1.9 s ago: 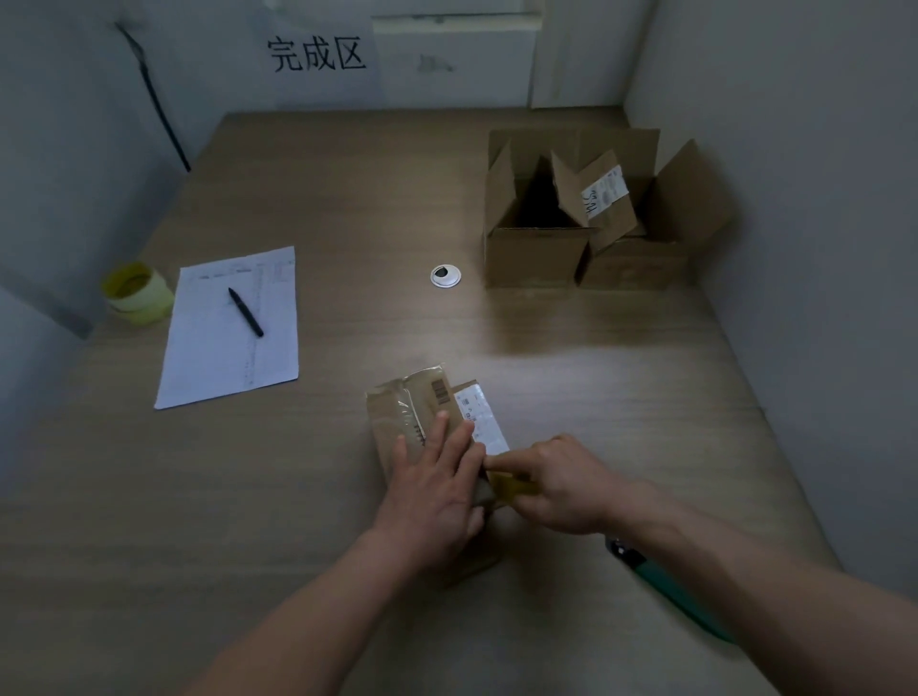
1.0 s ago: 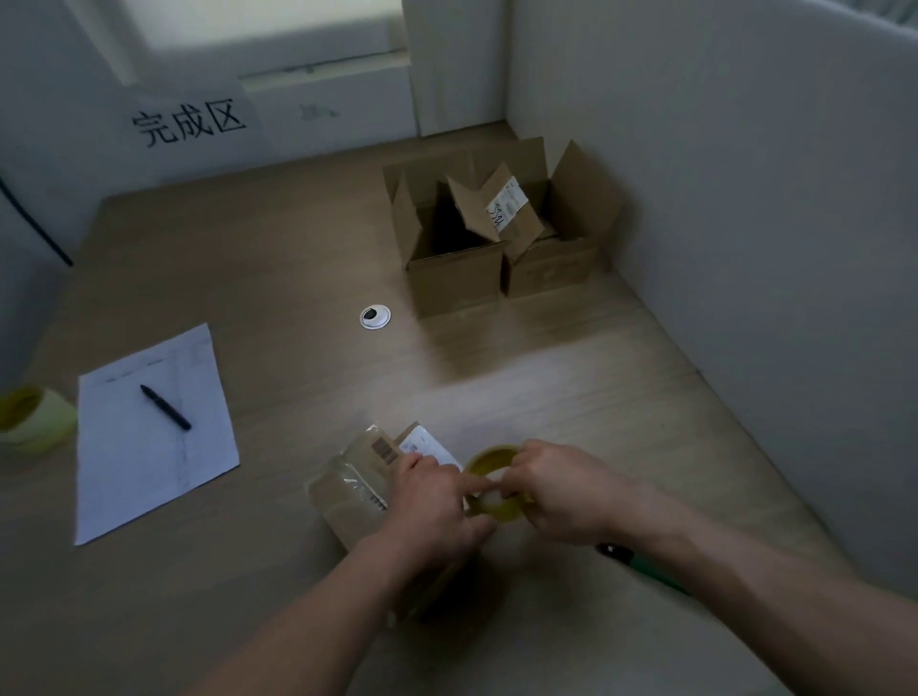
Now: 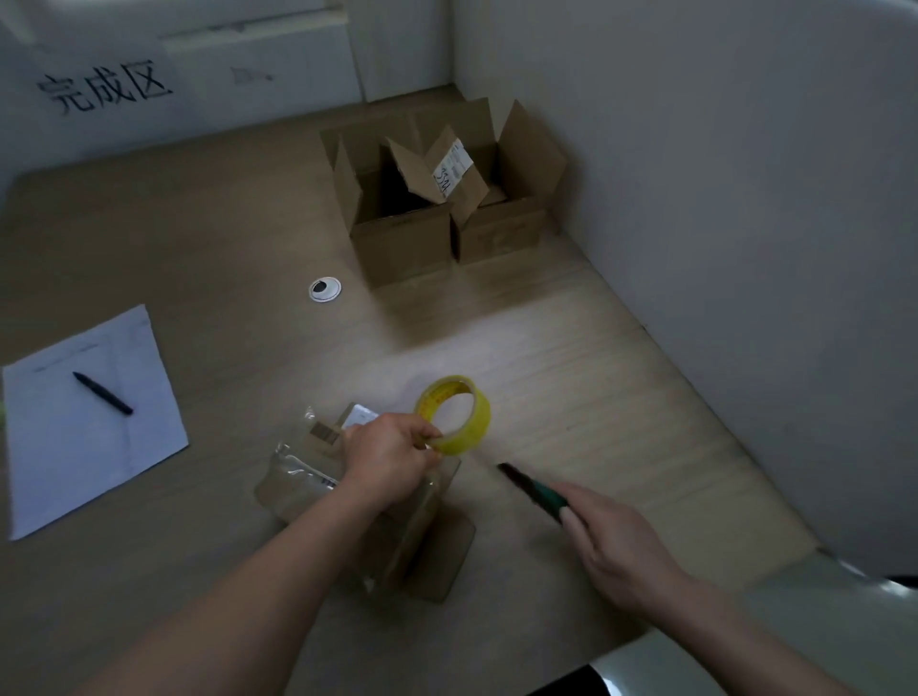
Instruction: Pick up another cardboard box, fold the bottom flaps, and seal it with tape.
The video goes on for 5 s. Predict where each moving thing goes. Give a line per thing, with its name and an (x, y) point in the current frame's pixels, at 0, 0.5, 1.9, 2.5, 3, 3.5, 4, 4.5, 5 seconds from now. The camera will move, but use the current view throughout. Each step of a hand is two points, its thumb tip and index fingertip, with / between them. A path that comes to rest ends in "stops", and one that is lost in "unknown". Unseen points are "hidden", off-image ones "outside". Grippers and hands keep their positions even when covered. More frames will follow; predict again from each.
small narrow cardboard box with white label: (366, 499) (362, 502) (349, 493) (356, 490) (356, 480) (346, 489) (335, 491) (344, 484) (346, 488)
yellowish clear tape roll: (453, 413) (456, 411) (455, 431) (490, 398) (570, 387) (595, 397) stops
green utility knife: (552, 502) (504, 490) hidden (574, 481) stops
left hand: (441, 444)/(439, 432) (446, 445)/(440, 433) (442, 478)/(410, 458) (445, 480)/(415, 453) (435, 481)/(420, 459) (342, 456)/(312, 422) (305, 526)/(282, 503) (318, 512)/(310, 492) (327, 500)/(301, 481)
right hand: (557, 509)/(538, 483) (498, 497)/(484, 474) (442, 467)/(431, 458) (478, 422)/(483, 414) (551, 407)/(553, 393) (411, 463)/(410, 410) (365, 500)/(357, 462) (369, 498)/(364, 459) (366, 495)/(359, 443)

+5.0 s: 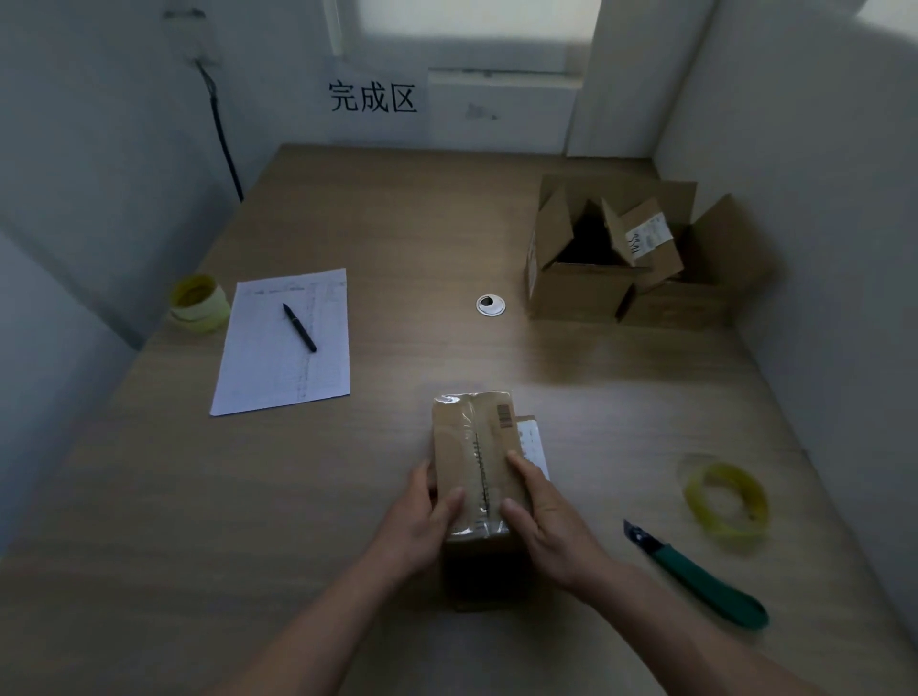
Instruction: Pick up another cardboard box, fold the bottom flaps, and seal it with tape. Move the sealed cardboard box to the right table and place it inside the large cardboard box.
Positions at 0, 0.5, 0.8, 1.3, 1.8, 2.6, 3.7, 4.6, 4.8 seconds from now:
small narrow cardboard box with white label: (480, 485) (483, 490) (474, 485) (479, 475) (493, 389) (481, 421) (477, 277) (493, 258) (493, 258)
left hand: (464, 489)/(438, 462) (488, 432)/(471, 387) (453, 440)/(425, 418) (498, 542)/(456, 442) (430, 398)/(446, 378) (478, 456)/(435, 424) (433, 294)/(429, 301) (478, 366)/(464, 349) (454, 391)/(441, 371)
right hand: (500, 499)/(505, 450) (497, 503)/(503, 450) (501, 497)/(504, 448) (497, 498)/(497, 451) (530, 449)/(521, 388) (540, 424)/(530, 427) (554, 441)/(561, 410) (567, 459)/(569, 427) (515, 411)/(520, 379)

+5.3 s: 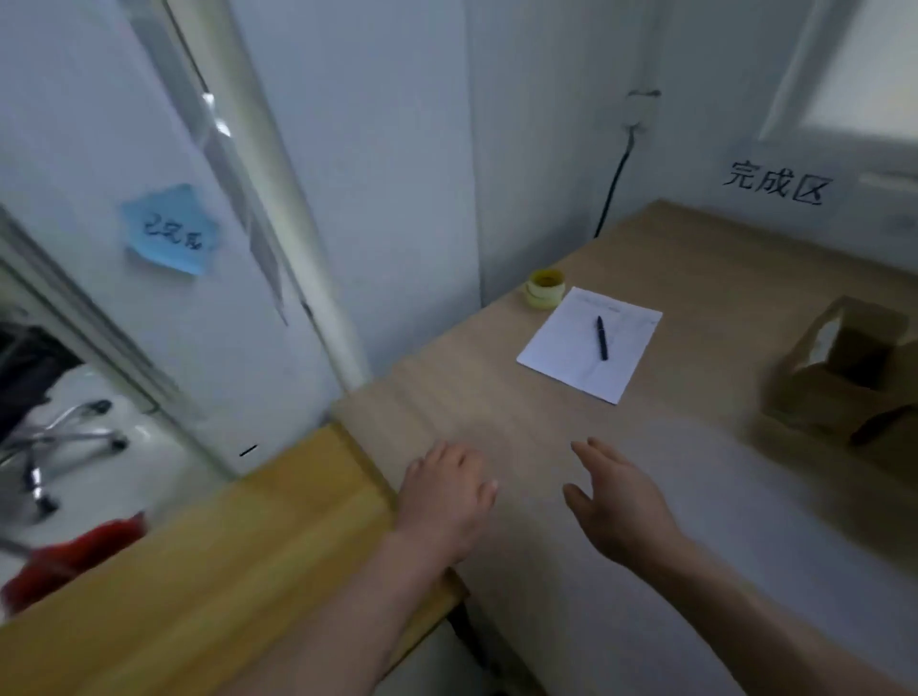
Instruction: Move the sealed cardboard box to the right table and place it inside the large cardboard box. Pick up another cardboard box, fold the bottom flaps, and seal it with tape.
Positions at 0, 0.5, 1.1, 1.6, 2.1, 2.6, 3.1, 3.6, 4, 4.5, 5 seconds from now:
wider cardboard box with perforated flap seam: hidden outside outside outside outside outside (108, 686) (158, 656) (170, 627) (128, 661) (177, 631)
left hand: (492, 475)/(479, 455) outside outside outside outside outside outside (101, 593)/(57, 620) (108, 548)/(95, 577) (59, 560)/(72, 599) (118, 573)/(110, 569)
right hand: (565, 482)/(574, 438) (227, 657)/(240, 584) outside outside outside outside (208, 601)/(202, 598) (241, 599)/(265, 575) (236, 614)/(256, 586) (176, 655)/(188, 653) (247, 589)/(284, 527)

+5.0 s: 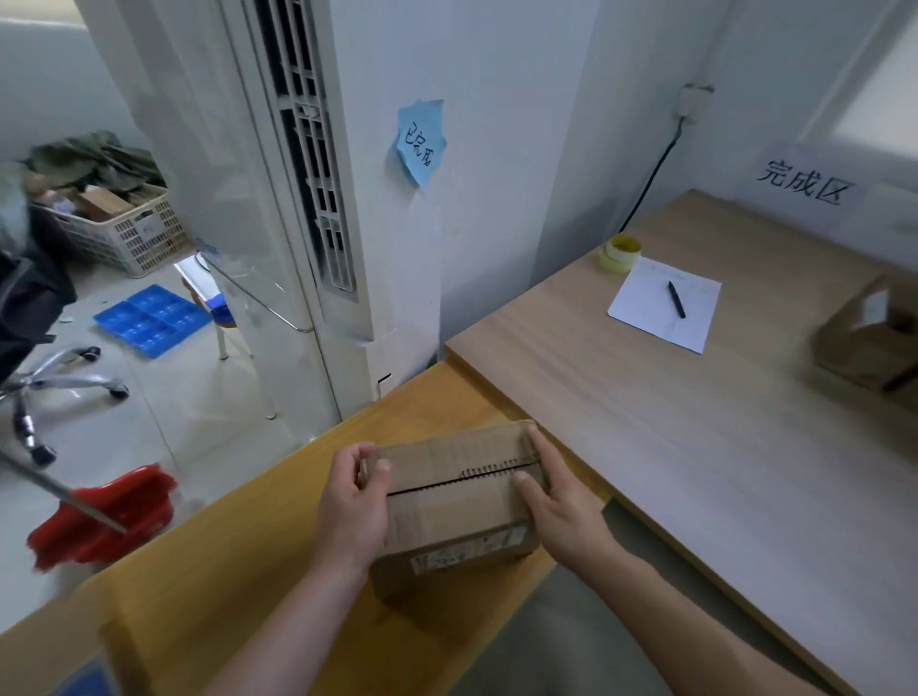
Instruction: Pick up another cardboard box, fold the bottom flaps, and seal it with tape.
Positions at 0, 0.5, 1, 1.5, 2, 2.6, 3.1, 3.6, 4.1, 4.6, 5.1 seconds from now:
yellowish clear tape roll: hidden outside outside outside outside outside outside outside (916, 412) (917, 414) (910, 416)
wider cardboard box with perforated flap seam: (453, 502) (740, 438) (900, 464) (893, 436) (895, 441) (900, 447) outside outside outside outside outside
left hand: (383, 457)/(380, 452) (670, 371)/(672, 367) (842, 384)/(838, 382) outside/(916, 421) outside (886, 392)/(898, 379) outside outside (812, 367)/(816, 380) (778, 393)/(791, 406) (789, 408)/(767, 406)
right hand: (517, 466)/(531, 419) (826, 429)/(835, 398) outside outside outside outside outside outside outside outside outside

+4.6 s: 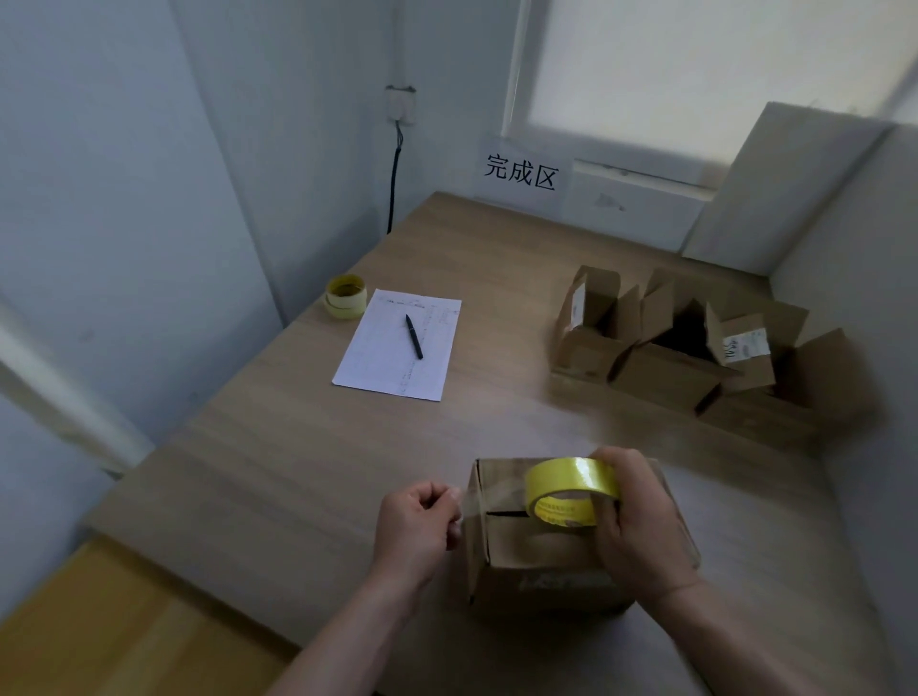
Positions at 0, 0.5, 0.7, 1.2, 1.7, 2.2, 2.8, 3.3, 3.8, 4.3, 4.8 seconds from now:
yellowish clear tape roll: (571, 491) (570, 492) (565, 493) (609, 482) (623, 489) (598, 478) (656, 511) (681, 527) (677, 541) (698, 565) (691, 577)
wider cardboard box with perforated flap seam: (567, 538) (576, 540) (575, 542) (587, 522) (642, 522) (604, 535) (564, 535) stops
left hand: (453, 493)/(461, 514) (474, 500)/(458, 498) (473, 474)/(454, 435) (504, 477)/(516, 461) (639, 606)/(566, 479) (545, 552)/(542, 444) (496, 550)/(504, 488) (485, 548)/(499, 488) (484, 546)/(503, 488) (486, 544)/(506, 488) (484, 541)/(512, 487)
right hand: (600, 484)/(588, 459) (601, 480)/(591, 458) (592, 487)/(581, 463) (610, 479)/(608, 457) (629, 473)/(624, 469) (625, 467)/(608, 460) (631, 515)/(627, 494) (653, 516)/(691, 532) (643, 522)/(673, 531) (644, 531)/(672, 539) (642, 542)/(654, 536)

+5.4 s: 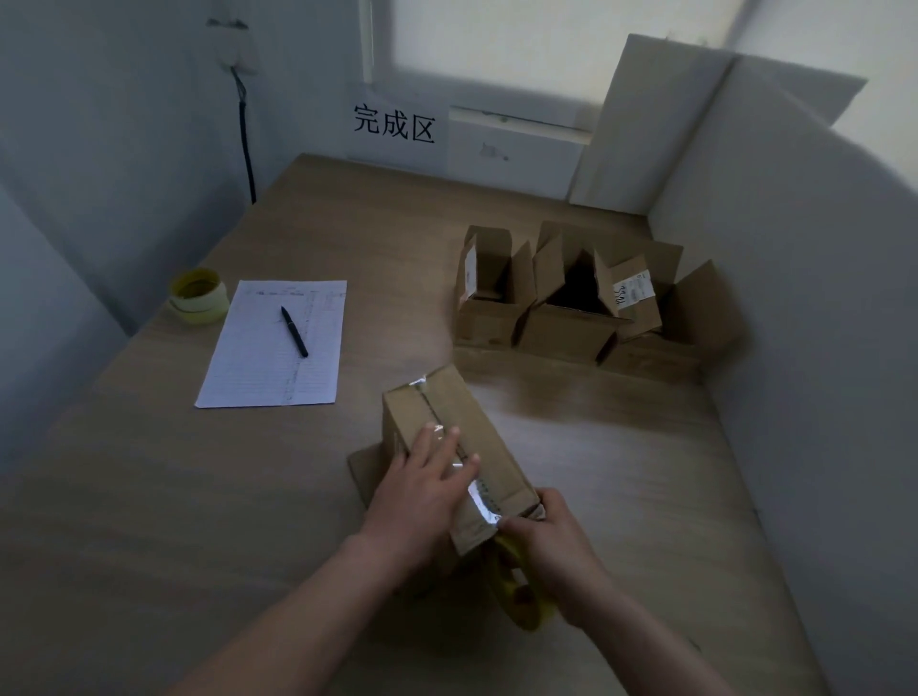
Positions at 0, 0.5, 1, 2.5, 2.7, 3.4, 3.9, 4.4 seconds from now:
yellowish clear tape roll: (518, 581) (504, 573) (493, 591) (475, 587) (479, 598) (468, 590) (455, 621) (526, 568)
green utility knife: hidden hidden hidden (540, 561) (515, 545) (617, 569) hidden hidden
wider cardboard box with perforated flap seam: (452, 466) (457, 452) (458, 456) (459, 454) (459, 454) (459, 454) (455, 457) (477, 466)
left hand: (457, 509)/(477, 445) (437, 495)/(446, 484) (501, 588)/(470, 575) (470, 534)/(470, 535) (472, 539)/(480, 553) (467, 529)/(451, 565) (457, 544)/(458, 574) (519, 542)/(537, 522)
right hand: (488, 520)/(508, 498) (491, 495)/(521, 506) (488, 492)/(514, 503) (534, 561)/(527, 547) (519, 540)/(508, 525) (614, 580)/(614, 558) (475, 522)/(469, 484) (563, 539)/(542, 483)

